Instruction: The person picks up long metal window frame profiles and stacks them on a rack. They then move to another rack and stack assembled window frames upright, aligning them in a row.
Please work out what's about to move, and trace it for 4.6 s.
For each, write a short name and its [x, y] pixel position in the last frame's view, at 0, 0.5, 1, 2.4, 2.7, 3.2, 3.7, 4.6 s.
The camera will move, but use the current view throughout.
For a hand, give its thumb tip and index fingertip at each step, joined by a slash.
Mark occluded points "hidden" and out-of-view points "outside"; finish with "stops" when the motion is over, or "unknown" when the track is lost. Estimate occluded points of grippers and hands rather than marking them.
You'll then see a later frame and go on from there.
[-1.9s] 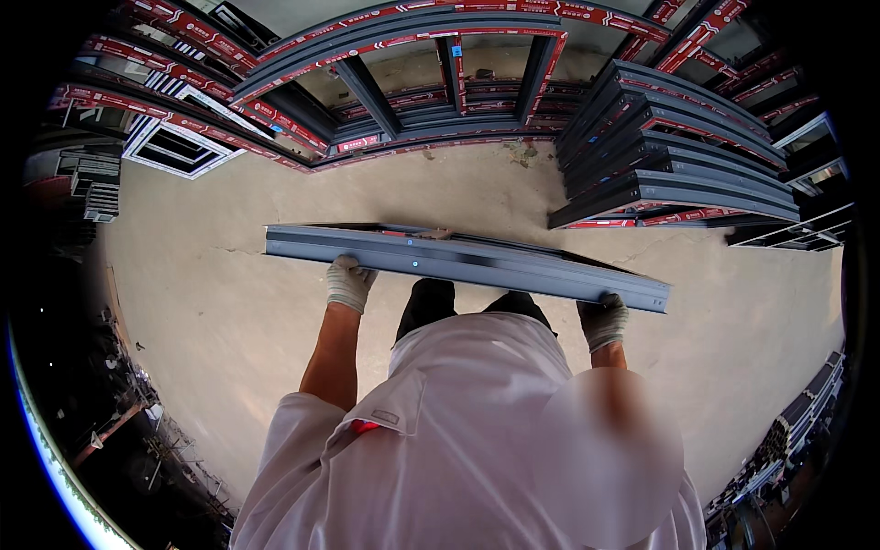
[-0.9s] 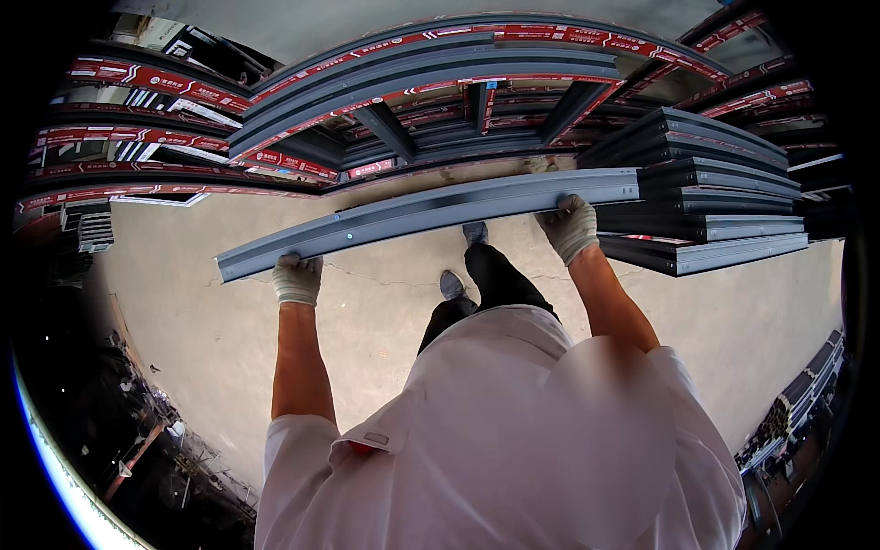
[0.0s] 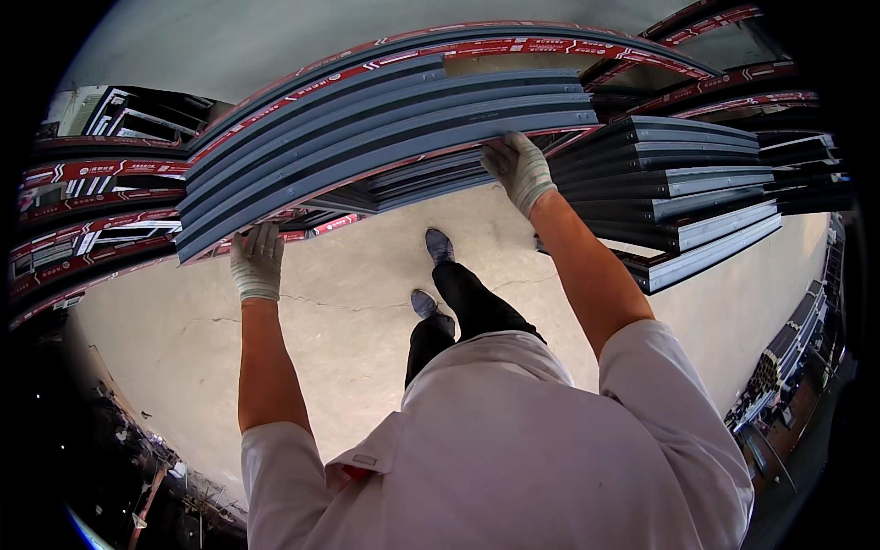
grey window frame with red tape: [378, 158] [370, 132] stops
grey window frame with red tape: [718, 252] [718, 252] [718, 252] [712, 297] [697, 307] [684, 295] [674, 293] [611, 311]
left hand: [242, 232]/[263, 227] [389, 335]/[392, 334] [380, 364]/[379, 363] [612, 352]/[601, 350] [595, 344]/[585, 337] [562, 342]/[564, 333] [564, 348]/[567, 338] [464, 366]/[451, 339]
right hand: [510, 137]/[502, 138] [532, 305]/[533, 304] [593, 326]/[589, 328] [672, 300]/[657, 293] [628, 316]/[613, 312] [664, 296]/[649, 293] [707, 275]/[693, 267] [661, 301]/[644, 291]

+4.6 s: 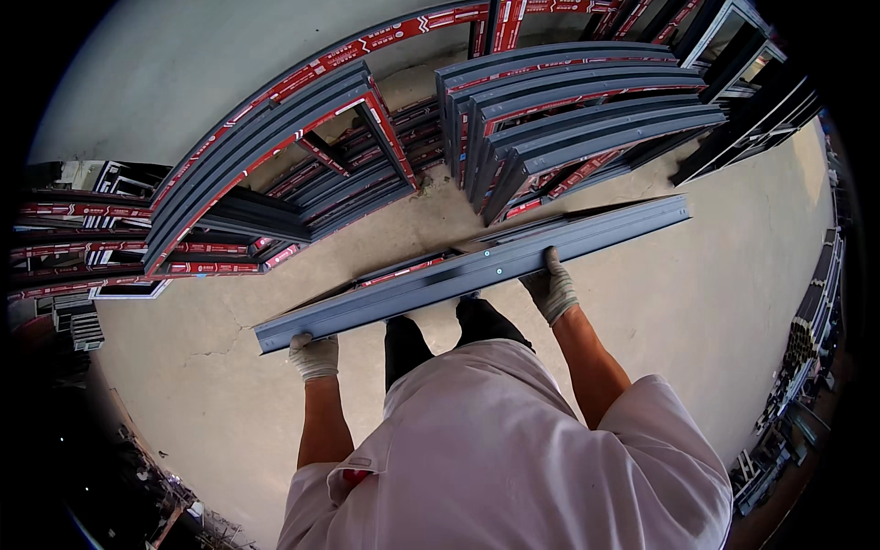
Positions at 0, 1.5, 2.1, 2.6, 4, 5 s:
grey window frame with red tape: [474, 271] [257, 249] [246, 206] [261, 185] stops
grey window frame with red tape: [619, 133] [619, 133] [619, 133] [619, 133] [597, 194] [532, 230]
left hand: [309, 339]/[301, 317] [183, 322]/[182, 311] [181, 288]/[191, 285] [300, 342]/[311, 344] [502, 268]/[502, 274] [437, 277]/[431, 264]
right hand: [552, 247]/[532, 244] [252, 262]/[254, 257] [244, 232]/[253, 234] [502, 249]/[497, 257] [555, 212]/[538, 206] [633, 178]/[614, 179]

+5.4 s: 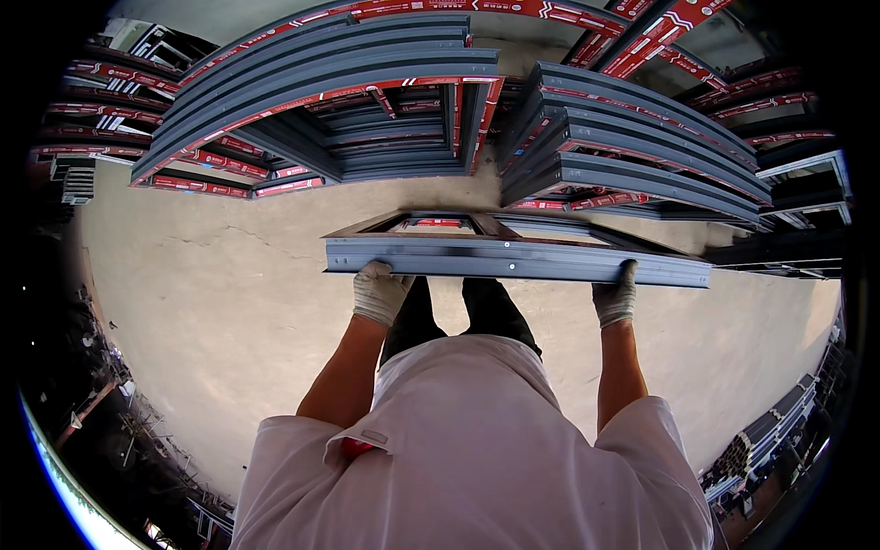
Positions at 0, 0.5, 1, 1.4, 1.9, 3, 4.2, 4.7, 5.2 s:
grey window frame with red tape: [516, 258] [357, 228] [306, 189] [313, 145] [331, 123] stops
left hand: [386, 267]/[391, 250] [245, 245]/[246, 231] [193, 221]/[196, 207] [191, 192]/[199, 186] [296, 252]/[305, 254] [430, 264]/[429, 263] [539, 168]/[540, 162] [602, 103]/[591, 85] [599, 105]/[592, 96]
right hand: [636, 261]/[618, 251] [471, 223]/[463, 220] [351, 180]/[348, 186] [331, 138]/[331, 146] [383, 208]/[390, 215] [572, 273]/[565, 279] [658, 213]/[656, 210] [712, 154]/[718, 144] [716, 158]/[715, 151]

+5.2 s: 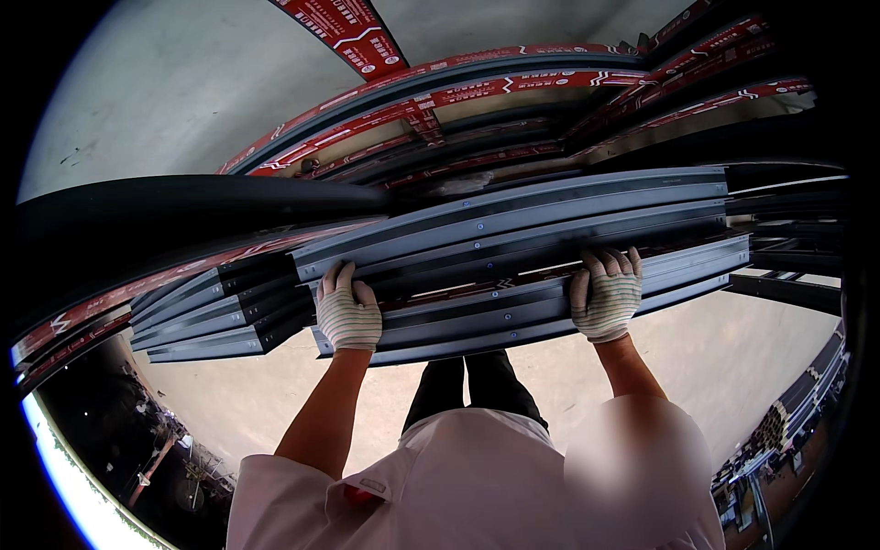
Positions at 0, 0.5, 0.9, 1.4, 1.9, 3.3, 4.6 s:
grey window frame with red tape: [529, 330] [529, 330] [529, 330] [529, 330] [529, 330] [509, 305] [531, 359]
left hand: [355, 283]/[351, 266] [355, 289]/[352, 267] [356, 288]/[350, 266] [360, 284]/[351, 264] [362, 281]/[352, 265] [405, 349]/[417, 344] [423, 394]/[420, 374]
right hand: [586, 271]/[592, 251] [590, 271]/[589, 253] [589, 271]/[589, 255] [589, 270]/[587, 254] [592, 265]/[593, 249] [595, 284]/[583, 282] [633, 333]/[615, 320]

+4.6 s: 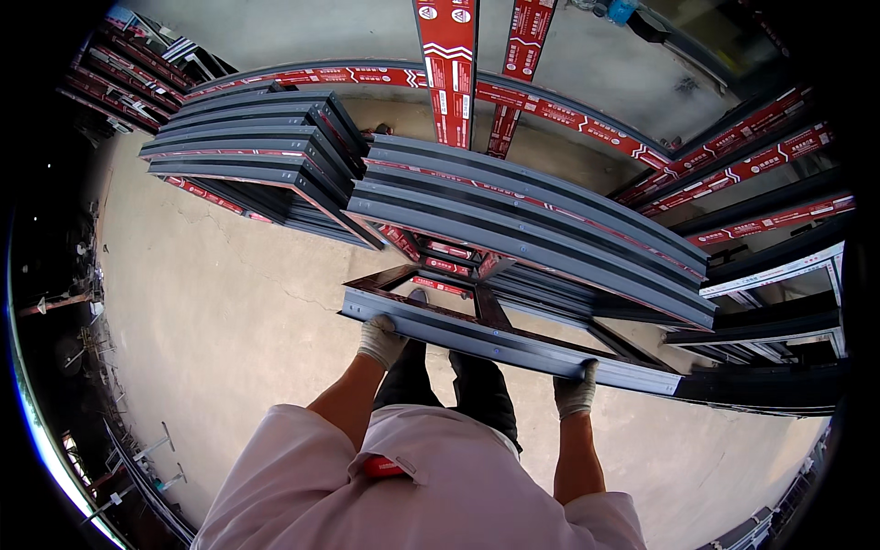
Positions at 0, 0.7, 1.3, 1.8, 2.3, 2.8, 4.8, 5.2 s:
grey window frame with red tape: [502, 344] [496, 392] [164, 491] [98, 439] [93, 430] hidden hidden [150, 15]
left hand: [389, 326]/[397, 307] [329, 338]/[344, 315] [98, 380]/[101, 333] [72, 383]/[72, 311] [32, 365]/[36, 307] unknown
right hand: [597, 362]/[581, 352] [624, 454]/[617, 439] outside unknown

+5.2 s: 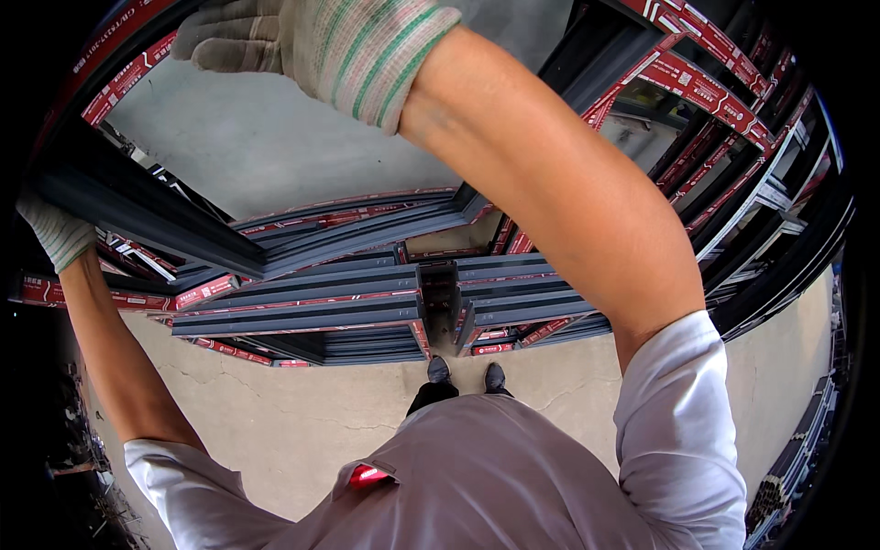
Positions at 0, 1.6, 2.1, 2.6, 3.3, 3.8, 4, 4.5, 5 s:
grey window frame with red tape: [261, 165] hidden [231, 196] [218, 216] [229, 184] [229, 164] [227, 189] [204, 219] [186, 229]

